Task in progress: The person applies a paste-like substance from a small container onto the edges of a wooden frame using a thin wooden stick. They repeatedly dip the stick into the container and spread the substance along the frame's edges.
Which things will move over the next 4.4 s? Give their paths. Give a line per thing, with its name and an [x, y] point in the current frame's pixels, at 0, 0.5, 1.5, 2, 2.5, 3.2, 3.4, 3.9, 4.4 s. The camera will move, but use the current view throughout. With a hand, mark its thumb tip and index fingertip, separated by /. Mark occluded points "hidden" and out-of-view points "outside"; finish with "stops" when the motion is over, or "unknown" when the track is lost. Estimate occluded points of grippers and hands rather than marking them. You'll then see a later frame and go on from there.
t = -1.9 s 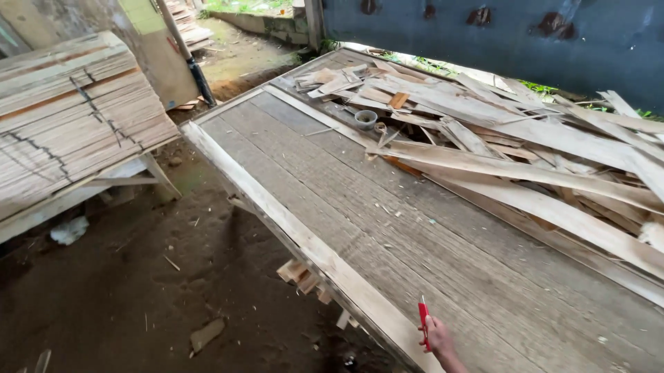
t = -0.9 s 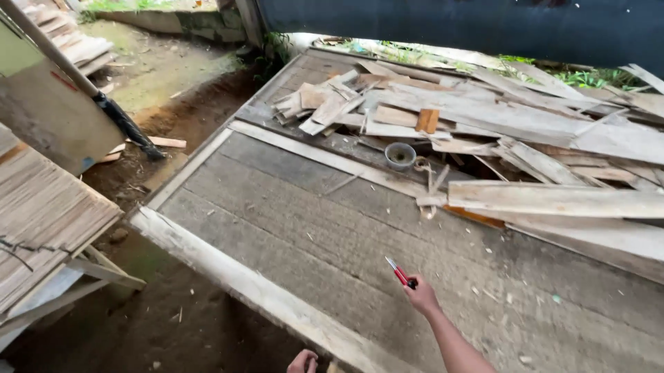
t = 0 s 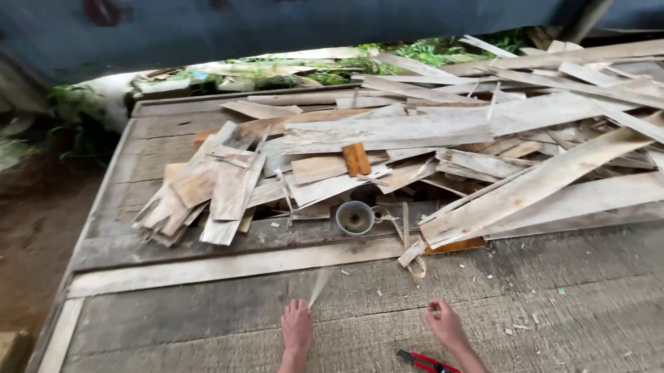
small plastic cup: [355, 218] [355, 218] [328, 278] [312, 329] outside stops
roll of brown paper tape: [379, 213] [379, 213] [370, 219] [357, 243] [298, 327] outside outside outside [274, 368]
left hand: [308, 313]/[305, 309] [341, 235]/[326, 228] [313, 288]/[316, 285] [297, 339]/[295, 337] outside/[259, 363] outside outside outside outside
right hand: [426, 315]/[426, 307] [399, 251]/[408, 243] [364, 231]/[367, 212] [348, 248]/[352, 240] [306, 338]/[294, 321] outside/[309, 371] [312, 372]/[295, 364] outside outside/[273, 356]

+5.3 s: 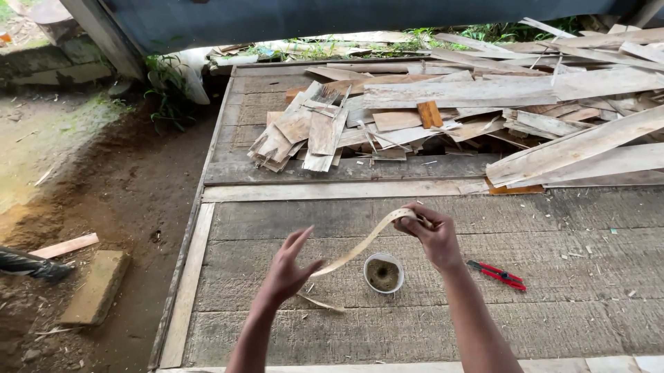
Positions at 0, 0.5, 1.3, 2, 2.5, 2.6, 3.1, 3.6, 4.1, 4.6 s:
roll of brown paper tape: [407, 218] [383, 228] [365, 214] [364, 213] [359, 208] [356, 211] [369, 231] [367, 235] [368, 237] [370, 231]
left hand: [325, 264]/[315, 227] [378, 238]/[378, 214] [359, 220]/[357, 204] [358, 209]/[359, 201] [353, 201]/[354, 195] [349, 204]/[352, 196] [372, 229]/[376, 218] [372, 237]/[378, 221] [372, 240]/[378, 221] [366, 231]/[380, 221]
right hand: [404, 220]/[405, 209] [383, 240]/[385, 217] [375, 241]/[369, 237] [374, 241]/[370, 241] [379, 240]/[374, 242] [388, 238]/[382, 240] [383, 227]/[378, 225] [384, 229]/[378, 225] [373, 239]/[374, 229] [376, 235]/[372, 228]

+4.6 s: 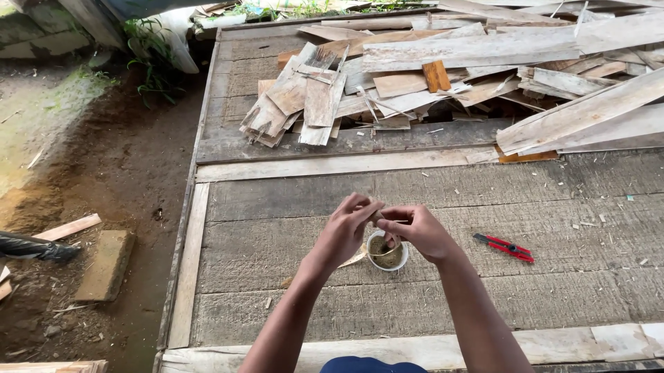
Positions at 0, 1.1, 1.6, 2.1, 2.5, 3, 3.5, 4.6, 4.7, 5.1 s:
small plastic cup: [388, 251] [388, 251] [385, 249] [326, 245] [253, 239] [243, 236] stops
roll of brown paper tape: [372, 213] [491, 259] [462, 268] stops
left hand: [367, 217]/[382, 207] [314, 281]/[317, 285] [304, 299]/[307, 301] [256, 307]/[259, 308] [208, 296]/[209, 296] [184, 271]/[188, 271] [197, 258]/[201, 254] [236, 237]/[235, 235] [238, 235]/[240, 229] [250, 268]/[258, 238]
right hand: [378, 222]/[373, 213] [475, 256]/[487, 259] [392, 245]/[399, 240] [347, 248]/[348, 244] [275, 244]/[289, 246] [201, 275]/[200, 273] [230, 272]/[233, 273] [254, 245]/[258, 243] [263, 239]/[267, 238] [272, 244]/[277, 244]

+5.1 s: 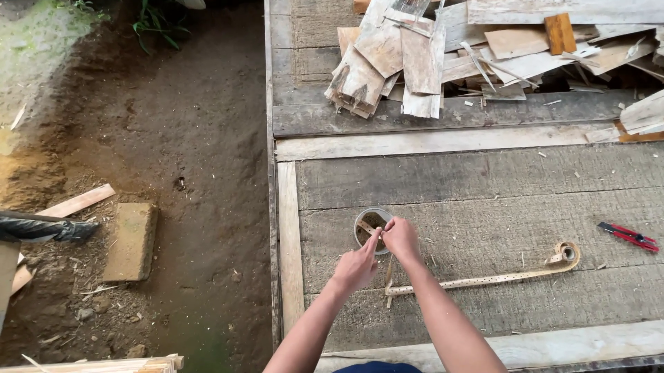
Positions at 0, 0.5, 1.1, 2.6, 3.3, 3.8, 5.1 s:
left hand: [373, 266]/[379, 232] [371, 262]/[373, 220] [376, 269]/[384, 247] [285, 193]/[282, 173] [278, 186]/[285, 162] [273, 188]/[288, 168] [280, 193]/[295, 172]
right hand: [380, 234]/[384, 234] [380, 239]/[382, 235] [358, 209]/[356, 204] [298, 173]/[301, 174] [289, 174]/[292, 176] [289, 173]/[293, 172] [356, 175]/[365, 161]

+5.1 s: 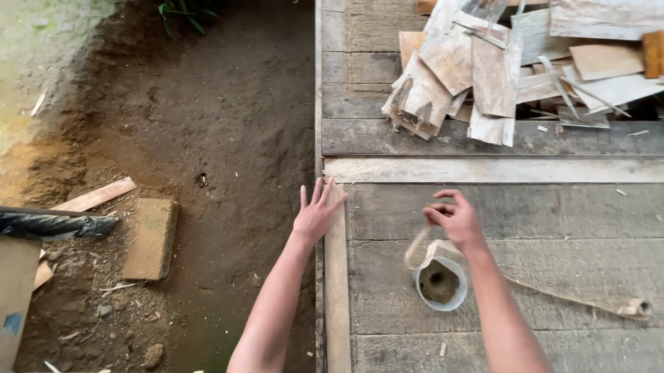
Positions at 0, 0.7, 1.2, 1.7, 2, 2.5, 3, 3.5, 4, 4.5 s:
left hand: [327, 217]/[345, 195] [525, 311]/[523, 288] [438, 276]/[429, 263] [446, 325]/[449, 284] [446, 328]/[448, 278] [426, 296]/[426, 264] [333, 232]/[332, 210] [340, 217]/[338, 189] [339, 208]/[335, 182] [340, 205]/[337, 186]
right hand: [425, 213]/[435, 196] [520, 328]/[524, 303] [466, 300]/[462, 294] [444, 289]/[441, 287] [444, 294]/[440, 290] [444, 240]/[440, 234] [350, 174]/[350, 173] [344, 173]/[342, 171] [341, 178]/[339, 172] [339, 178]/[342, 176]

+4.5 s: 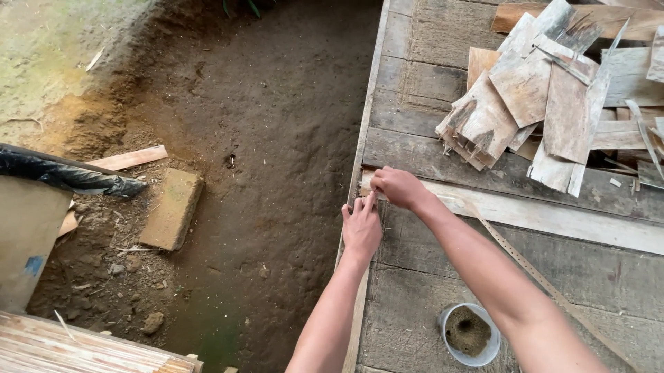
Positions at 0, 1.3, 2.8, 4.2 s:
left hand: [374, 221]/[374, 200] [495, 336]/[493, 316] [449, 364]/[467, 339] outside/[382, 349]
right hand: [376, 192]/[380, 190] [504, 346]/[515, 327] [466, 339]/[468, 334] outside

